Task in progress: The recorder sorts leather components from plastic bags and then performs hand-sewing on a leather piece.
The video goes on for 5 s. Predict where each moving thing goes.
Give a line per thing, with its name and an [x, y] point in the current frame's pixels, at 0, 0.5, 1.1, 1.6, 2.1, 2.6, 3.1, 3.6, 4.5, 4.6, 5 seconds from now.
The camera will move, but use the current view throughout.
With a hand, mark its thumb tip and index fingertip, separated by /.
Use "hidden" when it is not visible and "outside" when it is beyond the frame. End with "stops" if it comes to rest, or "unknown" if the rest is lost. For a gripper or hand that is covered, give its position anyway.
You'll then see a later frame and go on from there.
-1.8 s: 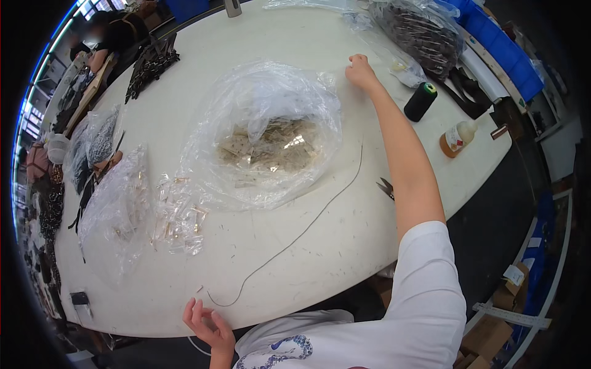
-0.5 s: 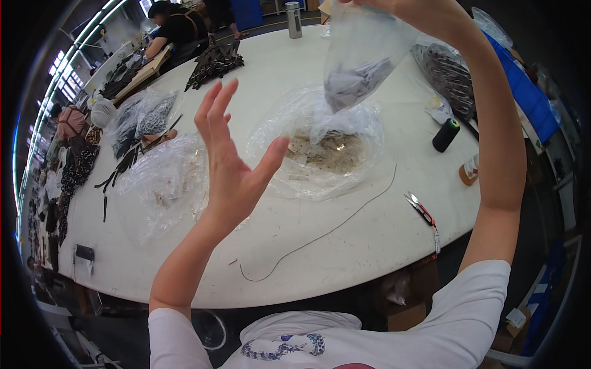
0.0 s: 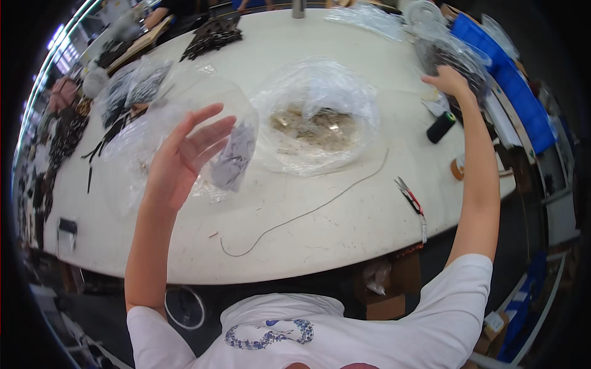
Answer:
thin clear plastic bag: [226, 138] [134, 198] [124, 232] [120, 234] [98, 222] [118, 146] [195, 204] [202, 206] [200, 207] [195, 210] [195, 242]
clear zip bag of white triangular pieces: [433, 97] [381, 108] [199, 172] [153, 254] [163, 229] [132, 287] [192, 266] [81, 247] [136, 254] [138, 252] [138, 245]
yellow triangular template: hidden hidden [220, 176] [160, 261] [161, 235] [125, 275] [177, 234] hidden hidden hidden [143, 262]
left hand: [187, 113]/[218, 108] [86, 184]/[101, 161] [105, 228]/[112, 212] [110, 239]/[117, 226] [74, 233]/[81, 207] [114, 272]/[86, 183] [193, 316]/[176, 281] [58, 232]/[57, 229] [152, 235]/[153, 233] [157, 232]/[157, 230] [166, 223]/[175, 222]

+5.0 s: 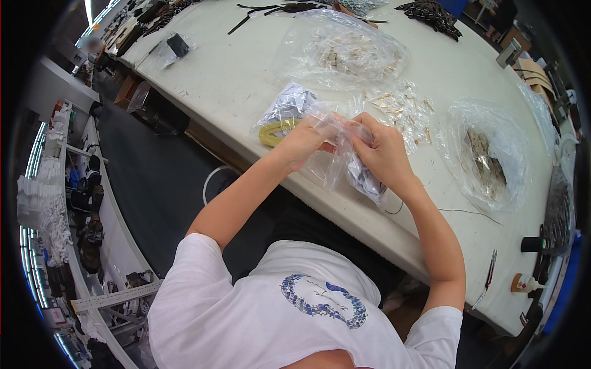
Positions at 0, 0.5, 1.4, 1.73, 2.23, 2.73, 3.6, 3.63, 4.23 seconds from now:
thin clear plastic bag: [356, 161] [355, 166] [375, 173] [380, 190] [382, 179] [370, 166] [365, 27] [364, 25] outside
clear zip bag of white triangular pieces: [288, 113] [289, 114] [284, 114] [291, 117] [299, 114] [297, 115] [349, 108] [347, 109] [304, 97]
yellow triangular template: [275, 132] [272, 133] [272, 136] [281, 135] [288, 132] [285, 131] [357, 141] [355, 141] [314, 126]
left hand: [343, 122]/[348, 128] [345, 126]/[345, 130] [340, 113]/[337, 111] [366, 134]/[362, 132] [364, 128]/[360, 130] [361, 124]/[358, 127] [329, 33]/[327, 46] [328, 30]/[326, 43] [292, 22]/[292, 31]
right hand: [349, 138]/[354, 128] [349, 141]/[349, 124] [374, 151]/[375, 145] [362, 145]/[365, 142] [425, 166]/[421, 164] [395, 171]/[395, 173] outside outside outside

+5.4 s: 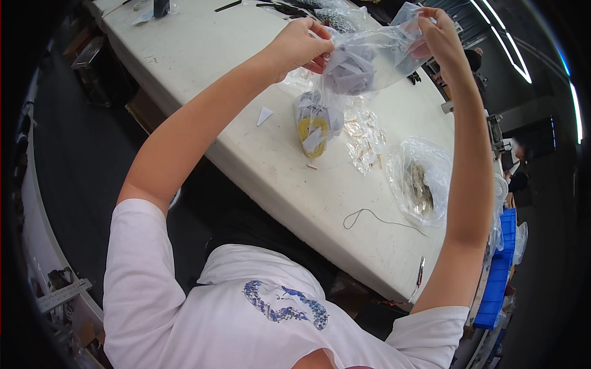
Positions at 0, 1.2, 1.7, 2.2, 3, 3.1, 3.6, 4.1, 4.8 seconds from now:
thin clear plastic bag: [368, 61] [343, 53] [347, 53] [333, 33] [327, 26] [320, 36] [359, 38] [368, 36] [423, 164]
clear zip bag of white triangular pieces: [318, 115] [301, 102] [303, 97] [295, 93] [287, 89] [287, 92] [310, 84] [315, 87] [308, 50]
yellow triangular template: [313, 135] [297, 122] [294, 114] [283, 112] [279, 110] [279, 110] [293, 115] [291, 122] [275, 83]
left hand: [336, 46]/[329, 41] [332, 51]/[321, 48] [334, 39]/[329, 43] [306, 25]/[303, 21] [297, 31]/[297, 30] [299, 32]/[302, 30] [341, 15]/[344, 17] [332, 30]/[328, 29] outside
right hand: [412, 8]/[411, 11] [365, 37]/[351, 38] [376, 8]/[373, 16] outside [323, 32]/[312, 37] [317, 48]/[310, 53] [388, 9]/[384, 18] [385, 11]/[384, 22] [448, 149]/[445, 138]

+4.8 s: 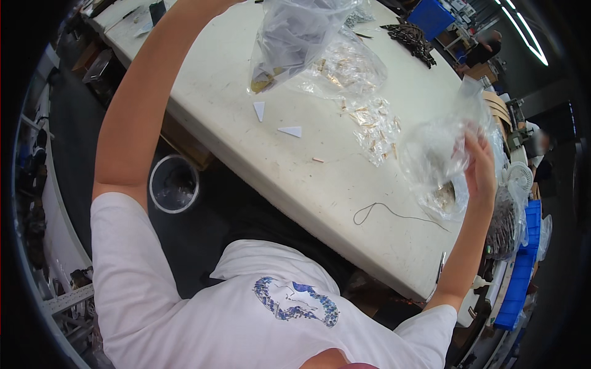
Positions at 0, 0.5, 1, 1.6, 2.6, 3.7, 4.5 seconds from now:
thin clear plastic bag: [439, 152] [415, 195] stops
clear zip bag of white triangular pieces: [294, 39] [229, 42] [237, 58] [239, 67] [260, 109] [282, 120] [276, 111]
yellow triangular template: [264, 77] [232, 76] [207, 77] hidden [219, 101] [232, 97] [243, 103]
left hand: outside outside [229, 17]/[225, 20] [235, 39]/[234, 39] [289, 168]/[289, 161] [233, 101]/[229, 91] [232, 99]/[237, 99]
right hand: [466, 135]/[462, 122] [433, 177]/[439, 166] [293, 130]/[289, 126] [266, 121]/[268, 116] [279, 154]/[264, 123] [255, 110]/[255, 89] [265, 105]/[271, 98]

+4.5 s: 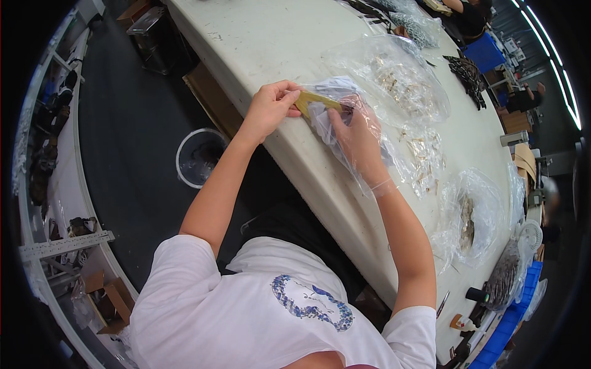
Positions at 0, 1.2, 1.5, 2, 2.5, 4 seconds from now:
clear zip bag of white triangular pieces: [344, 120] [347, 122] [360, 126] [389, 124] [381, 81] [375, 89]
yellow triangular template: [314, 102] [334, 112] [342, 119] [346, 121] hidden hidden
left hand: [299, 93]/[304, 94] [299, 84]/[305, 88] [300, 94]/[298, 72] [367, 121]/[374, 117] [340, 8]/[338, 5] [366, 31]/[363, 33]
right hand: [335, 111]/[342, 105] [356, 110]/[350, 117] [384, 152]/[373, 130] [424, 143]/[423, 137] [448, 64]/[448, 61] [382, 37]/[388, 38]

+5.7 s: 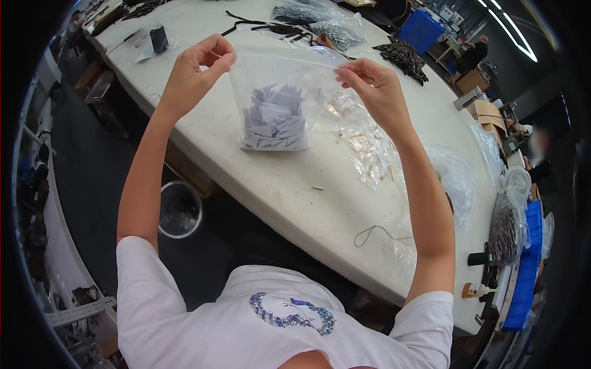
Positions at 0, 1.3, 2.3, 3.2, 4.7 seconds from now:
clear zip bag of white triangular pieces: [277, 109] [290, 112] [460, 179] [372, 344] [403, 289]
left hand: [238, 53]/[233, 54] [271, 65]/[269, 64] [424, 65]/[424, 76] [384, 339]/[385, 337] [361, 223]/[369, 210]
right hand: [341, 74]/[339, 70] [355, 87]/[359, 89] [521, 182]/[516, 179] [376, 352]/[371, 352] [425, 244]/[427, 241]

